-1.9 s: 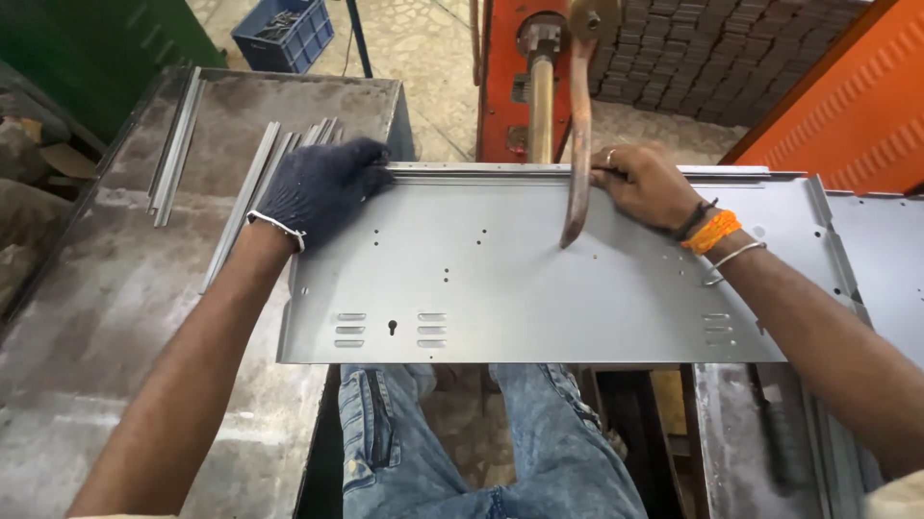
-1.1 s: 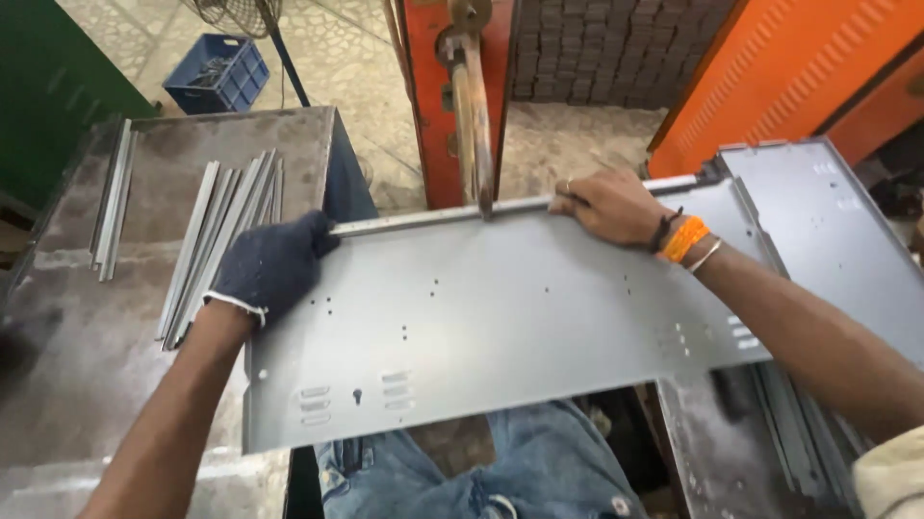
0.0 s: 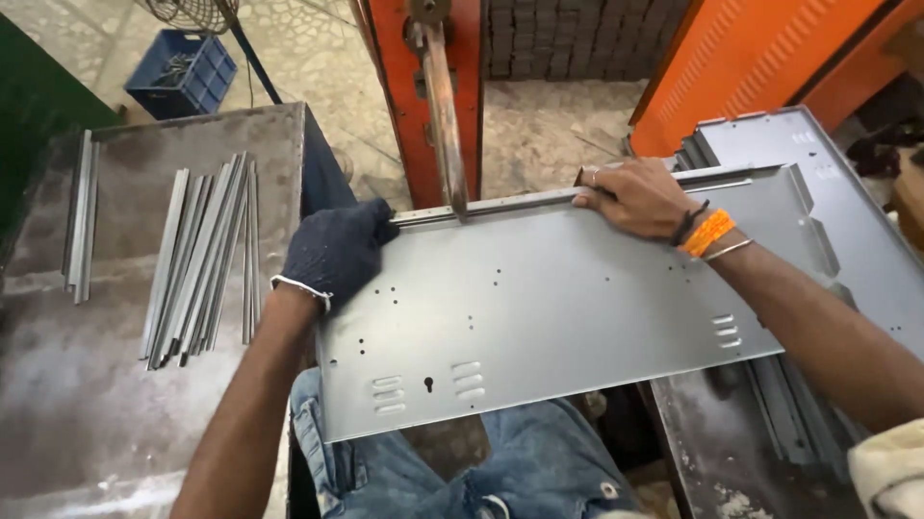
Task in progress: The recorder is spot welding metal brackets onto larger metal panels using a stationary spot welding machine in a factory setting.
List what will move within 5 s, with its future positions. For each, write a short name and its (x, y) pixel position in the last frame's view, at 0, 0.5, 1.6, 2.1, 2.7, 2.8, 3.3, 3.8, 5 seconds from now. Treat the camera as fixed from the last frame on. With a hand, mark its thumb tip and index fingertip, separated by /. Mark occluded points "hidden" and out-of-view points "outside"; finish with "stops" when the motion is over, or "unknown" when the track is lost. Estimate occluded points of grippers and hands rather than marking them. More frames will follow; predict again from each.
grey vented metal panel: (563, 296) (612, 279) (464, 327) (382, 352) (335, 366) (292, 375) (308, 376) (403, 436) outside
long metal guide bar: (556, 196) (588, 180) (444, 211) (381, 228) (323, 244) (280, 254) (294, 271) (406, 323) (429, 311)
thin metal bracket strip: (556, 206) (588, 190) (444, 220) (403, 230) (338, 246) (295, 258) (302, 275) hidden hidden
left hand: (382, 236)/(385, 227) (397, 184)/(394, 154) (271, 265)/(249, 246) (410, 235)/(398, 223) (385, 242)/(353, 249) (348, 254)/(315, 262) (350, 273)/(315, 283) (435, 336)/(394, 336) outside
right hand: (575, 198)/(594, 195) (595, 178)/(615, 165) (555, 188)/(566, 180) (483, 206)/(498, 207) (484, 210)/(488, 197) (488, 209)/(491, 200) (515, 216)/(504, 213) (498, 320)/(489, 280) (499, 317)/(501, 317)

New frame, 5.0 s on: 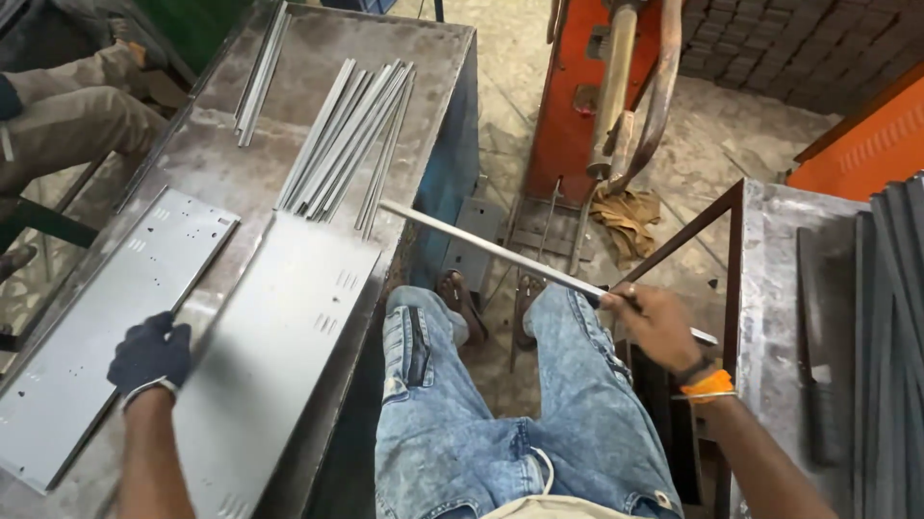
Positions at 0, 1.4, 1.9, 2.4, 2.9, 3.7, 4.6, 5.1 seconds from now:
grey vented metal panel: (267, 368) hidden hidden (320, 349) stops
grey vented metal panel: outside outside (800, 345) (613, 230) (585, 211) (598, 215) (610, 222) (606, 225)
long metal guide bar: (541, 270) outside outside (800, 214) (881, 221) (636, 107) (655, 110) (645, 113)
left hand: (192, 322)/(180, 315) (766, 371)/(763, 376) (795, 352)/(793, 338) (608, 281)/(600, 261) (488, 174)/(467, 117) (426, 72)/(439, 52) (365, 235)/(357, 237) (296, 265)/(303, 260)
right hand: (611, 301)/(610, 303) outside outside (783, 280)/(771, 259) (840, 218)/(852, 207) (681, 115)/(681, 120) (683, 123)/(688, 111) (677, 119)/(681, 118)

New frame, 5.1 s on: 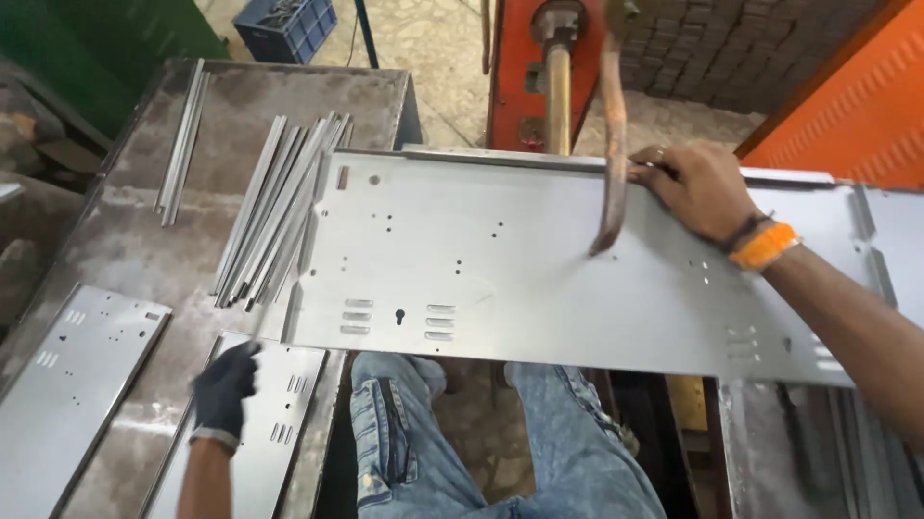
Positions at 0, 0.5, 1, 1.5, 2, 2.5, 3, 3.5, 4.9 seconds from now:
grey vented metal panel: (577, 267) (553, 268) (582, 267) (577, 264) (577, 264) (578, 272) (592, 322) (597, 347) (751, 356)
long metal guide bar: (606, 164) (592, 163) (613, 165) (591, 162) (576, 166) (594, 170) (625, 213) (630, 243) (788, 253)
thin metal bracket strip: hidden (373, 274) (612, 178) (591, 175) (576, 176) (594, 181) (622, 224) (628, 253) (785, 263)
left hand: (248, 353)/(255, 345) (197, 309)/(208, 293) (431, 191)/(416, 178) (352, 173)/(362, 151) (349, 168)/(360, 136) (388, 190)/(393, 176) (407, 226)/(407, 216) (413, 247)/(409, 233) (572, 185)/(575, 164)
right hand: (641, 171)/(643, 167) (617, 163)/(614, 154) (619, 171)/(615, 161) (628, 166)/(623, 158) (620, 167)/(630, 170) (639, 174)/(639, 164) (707, 225)/(717, 224) (711, 248)/(723, 244) (796, 255)/(842, 269)

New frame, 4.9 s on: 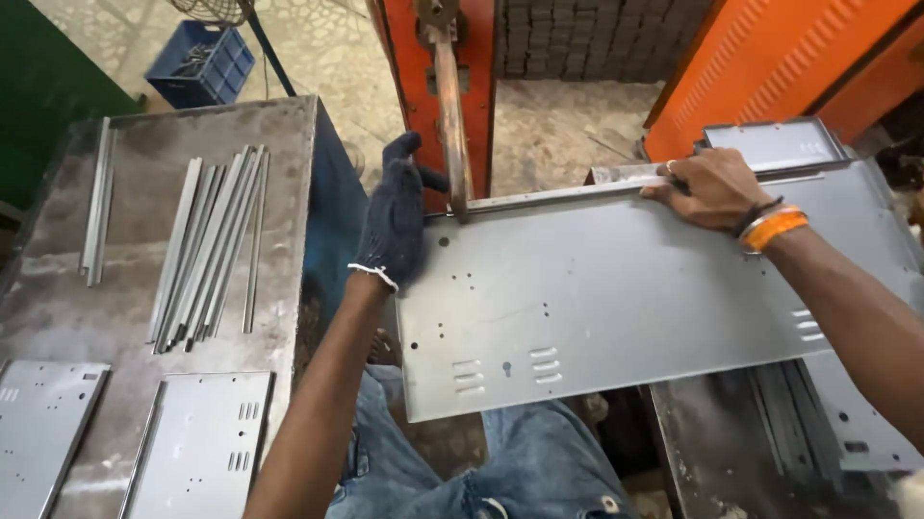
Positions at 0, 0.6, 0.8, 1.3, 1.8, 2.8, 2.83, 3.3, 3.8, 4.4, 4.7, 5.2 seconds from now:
grey vented metal panel: (642, 288) (562, 297) (468, 330) (391, 343) (386, 346) (334, 401) (336, 405) (373, 441) (342, 452) outside (308, 400) (308, 400)
long metal guide bar: (621, 187) (549, 188) (461, 204) (387, 228) (388, 229) (336, 265) (337, 273) (426, 310) (485, 294) (488, 319) (446, 340) (759, 354)
thin metal bracket strip: (621, 196) (549, 197) (460, 213) (387, 239) (388, 237) (335, 274) (336, 282) hidden hidden hidden hidden hidden
left hand: (410, 164)/(421, 148) (376, 224)/(366, 213) (281, 247)/(269, 237) (436, 232)/(427, 222) (430, 234)/(424, 229) (374, 271)/(354, 268) (379, 275)/(357, 272) (426, 336)/(415, 312) (406, 336)/(392, 321) (90, 494)/(81, 498) (263, 386)/(261, 375) (576, 315)/(585, 309)
right hand: (647, 190)/(689, 194) (578, 195)/(590, 178) (571, 196)/(578, 187) (503, 211)/(520, 219) (501, 213)/(517, 215) (520, 210)/(521, 204) (520, 215)/(526, 207) (494, 307)/(486, 280) (531, 289)/(537, 279) (550, 331)/(557, 325) (506, 353)/(517, 348) (701, 321)/(713, 312)

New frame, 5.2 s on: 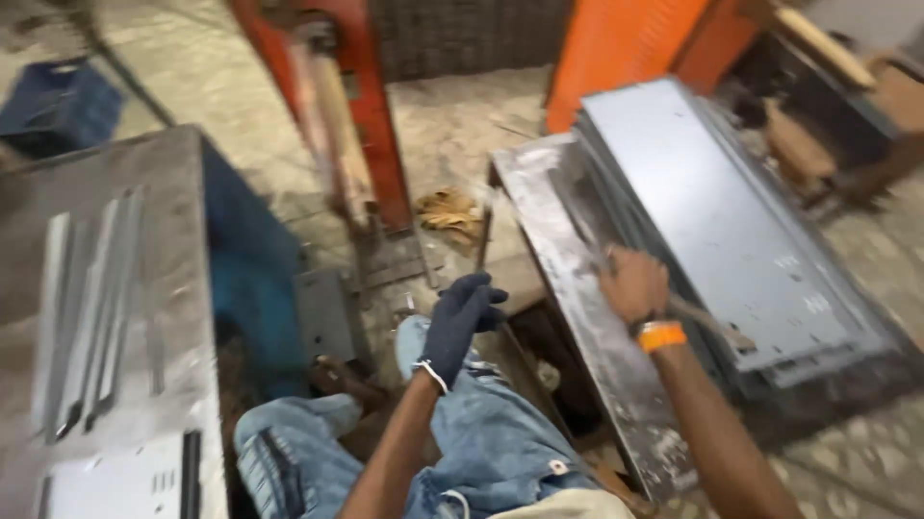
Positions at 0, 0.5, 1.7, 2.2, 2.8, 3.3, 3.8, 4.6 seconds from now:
grey vented metal panel: (707, 216) (707, 216) (555, 215) (424, 213) (422, 230) (380, 239) (336, 277) (357, 246)
long metal guide bar: (650, 285) (664, 234) (645, 192) (514, 143) (538, 129) (472, 167) (572, 168) (330, 155)
left hand: (480, 291)/(489, 283) (527, 281)/(535, 282) (528, 265)/(530, 232) unknown
right hand: (597, 268)/(606, 258) (658, 240)/(668, 236) (649, 205)/(644, 200) (526, 203)/(528, 179) (514, 216)/(516, 193) (471, 235)/(467, 221) (527, 174)/(529, 164) (369, 146)/(379, 143)

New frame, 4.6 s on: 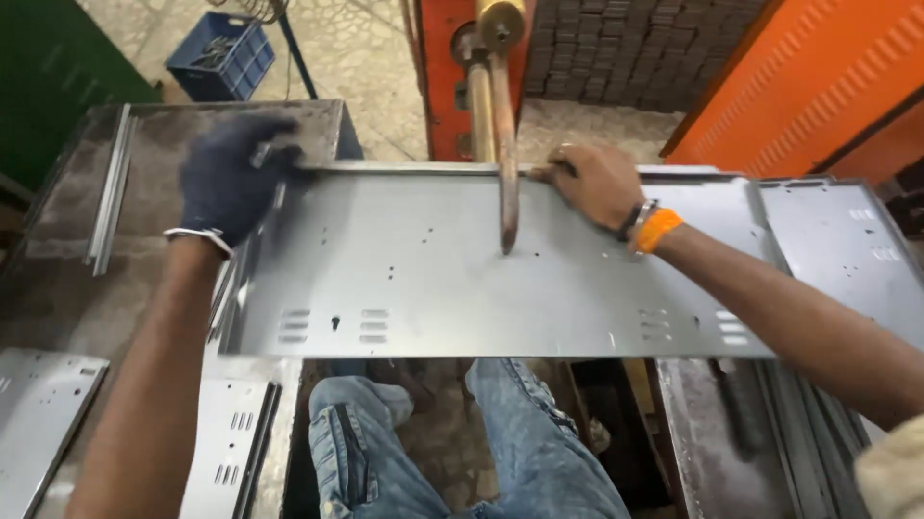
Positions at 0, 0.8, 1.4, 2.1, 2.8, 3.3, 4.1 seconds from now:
grey vented metal panel: (505, 262) (516, 249) (529, 260) (524, 251) (519, 249) (511, 259) (513, 268)
long metal guide bar: (513, 170) (550, 175) (537, 166) (531, 164) (526, 157) (506, 162) (506, 171)
left hand: (294, 158)/(289, 137) (278, 325)/(273, 328) (271, 357)/(261, 359) (258, 339)/(252, 341) (225, 386)/(235, 383) unknown
right hand: (547, 170)/(554, 170) (578, 194)/(582, 176) (570, 172)/(565, 162) (569, 173)/(568, 160) (564, 164)/(579, 169) (541, 163)/(546, 155) (543, 168)/(529, 165)

